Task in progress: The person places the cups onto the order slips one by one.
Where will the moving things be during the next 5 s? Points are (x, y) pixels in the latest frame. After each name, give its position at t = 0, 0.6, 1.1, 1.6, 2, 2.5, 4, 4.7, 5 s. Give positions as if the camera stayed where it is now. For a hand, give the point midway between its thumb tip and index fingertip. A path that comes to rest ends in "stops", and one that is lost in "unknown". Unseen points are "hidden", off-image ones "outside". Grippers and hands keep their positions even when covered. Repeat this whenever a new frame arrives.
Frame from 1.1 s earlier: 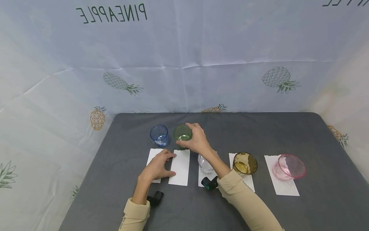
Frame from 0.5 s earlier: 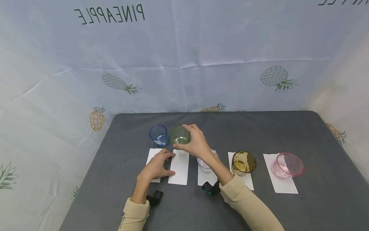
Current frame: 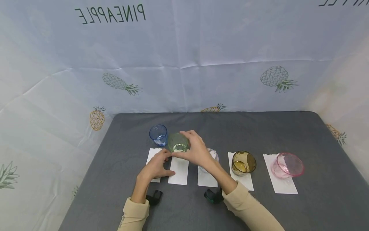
green glass cup: (178, 144) (176, 153) (174, 158) stops
left hand: (174, 167) (174, 165) (172, 166) (173, 167) (173, 167) (173, 167) (161, 162) (148, 161) (148, 162)
right hand: (175, 144) (173, 154) (172, 158) (173, 159) (173, 159) (173, 159) (171, 146) (162, 135) (159, 133)

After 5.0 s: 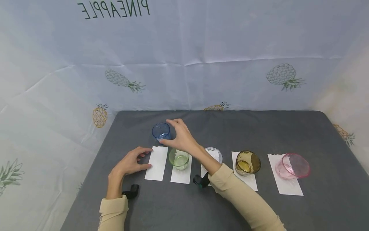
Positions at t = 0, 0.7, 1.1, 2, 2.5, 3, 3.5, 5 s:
blue glass cup: (161, 133) (162, 132) (161, 132) (161, 133) (157, 134) (152, 144) (150, 153) (152, 155)
right hand: (162, 131) (161, 130) (161, 131) (159, 132) (155, 134) (150, 145) (148, 154) (150, 157)

